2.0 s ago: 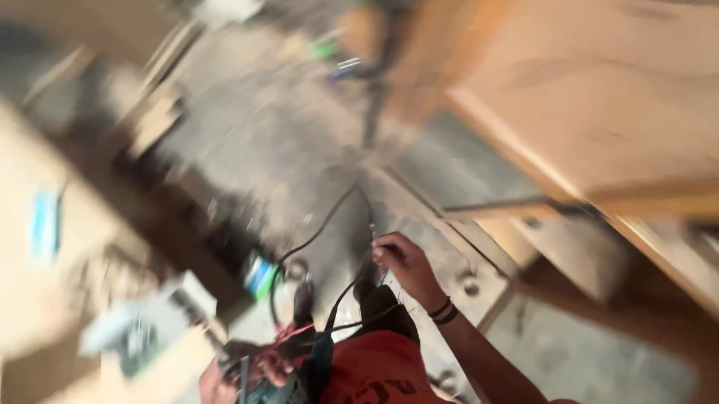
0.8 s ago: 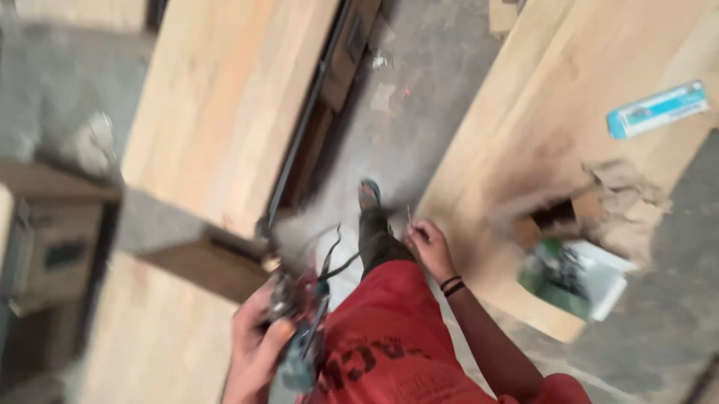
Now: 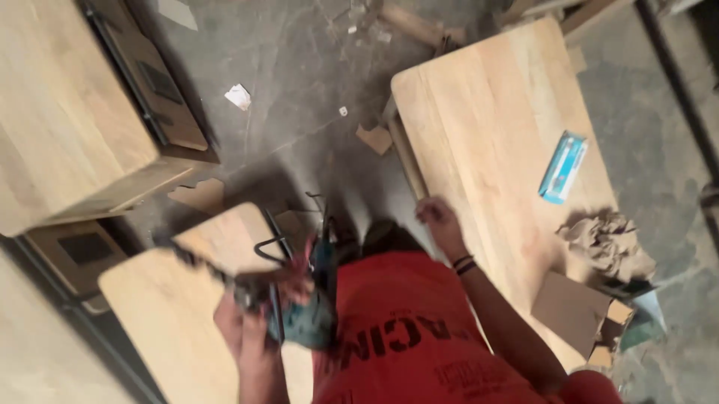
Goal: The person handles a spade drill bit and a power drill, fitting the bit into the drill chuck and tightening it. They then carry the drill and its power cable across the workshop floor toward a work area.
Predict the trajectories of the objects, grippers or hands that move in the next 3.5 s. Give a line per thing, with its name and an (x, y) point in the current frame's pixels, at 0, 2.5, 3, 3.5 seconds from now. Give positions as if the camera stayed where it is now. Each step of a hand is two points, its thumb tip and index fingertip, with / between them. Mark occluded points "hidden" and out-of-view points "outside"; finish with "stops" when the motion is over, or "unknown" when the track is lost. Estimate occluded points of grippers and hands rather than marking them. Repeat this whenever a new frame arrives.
teal power drill with spade bit: (294, 314) hidden hidden outside
black power cable: (273, 240) hidden hidden outside
right hand: (421, 206)/(420, 203) outside unknown

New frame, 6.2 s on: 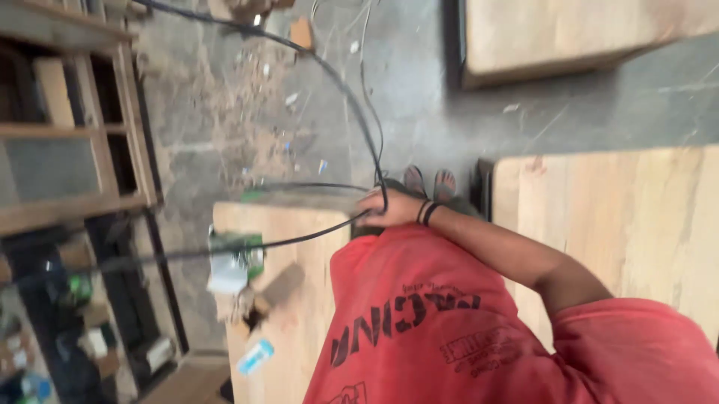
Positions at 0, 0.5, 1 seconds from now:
black power cable: (374, 163) (340, 8) outside
right hand: (361, 225)/(359, 215) (350, 10)/(369, 20) outside

